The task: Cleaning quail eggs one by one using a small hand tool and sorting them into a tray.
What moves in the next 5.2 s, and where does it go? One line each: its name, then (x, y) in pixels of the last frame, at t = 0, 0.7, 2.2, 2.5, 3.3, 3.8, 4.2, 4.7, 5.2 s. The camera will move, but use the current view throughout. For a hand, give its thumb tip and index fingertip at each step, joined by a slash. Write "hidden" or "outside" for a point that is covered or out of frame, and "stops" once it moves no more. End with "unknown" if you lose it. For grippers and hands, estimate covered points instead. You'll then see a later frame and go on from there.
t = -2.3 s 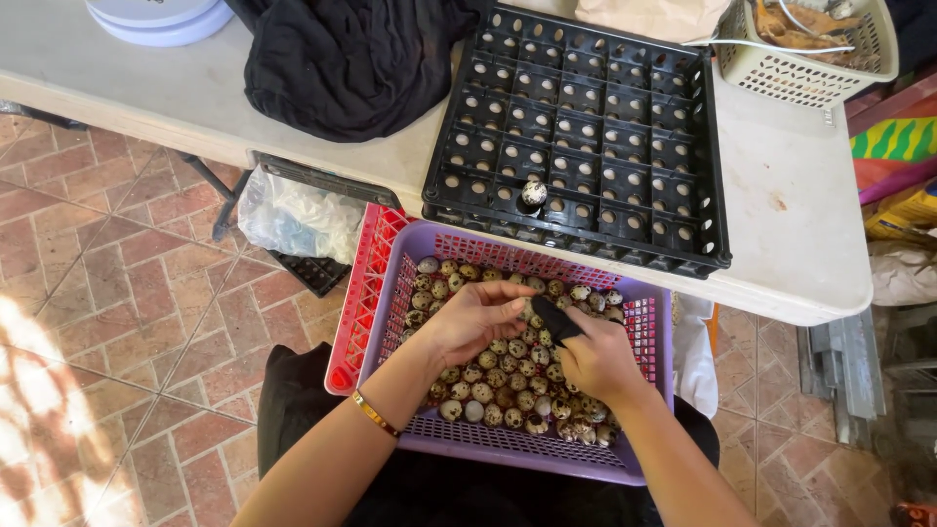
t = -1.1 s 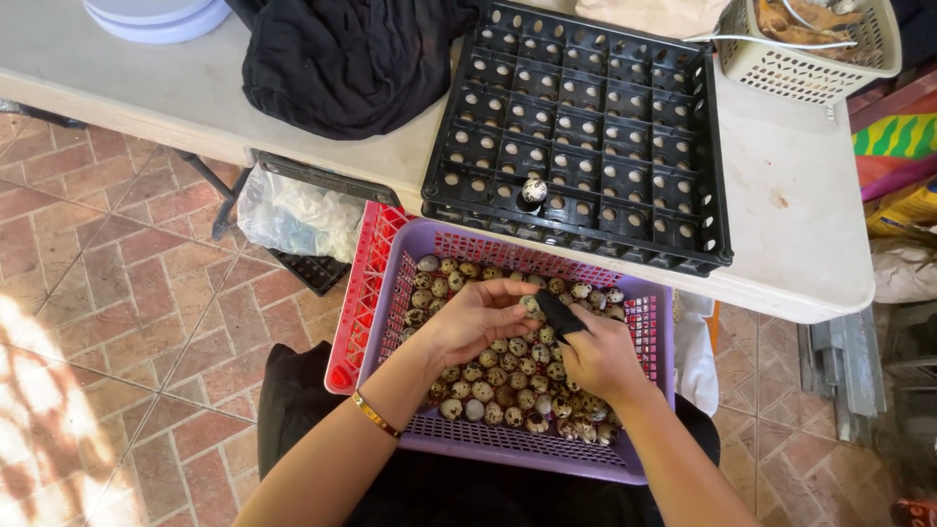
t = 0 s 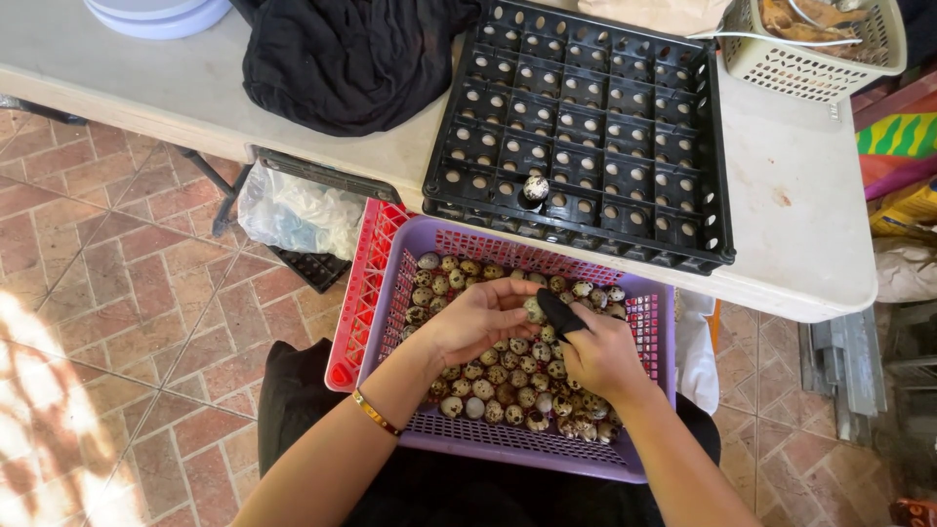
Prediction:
left hand: (528, 313)/(543, 290) (526, 304)/(539, 287) (526, 305)/(535, 291) (526, 305)/(536, 286) (527, 299)/(541, 283) (520, 295)/(533, 287) (524, 290)/(530, 280) (528, 295)/(538, 288) (527, 301)/(540, 286)

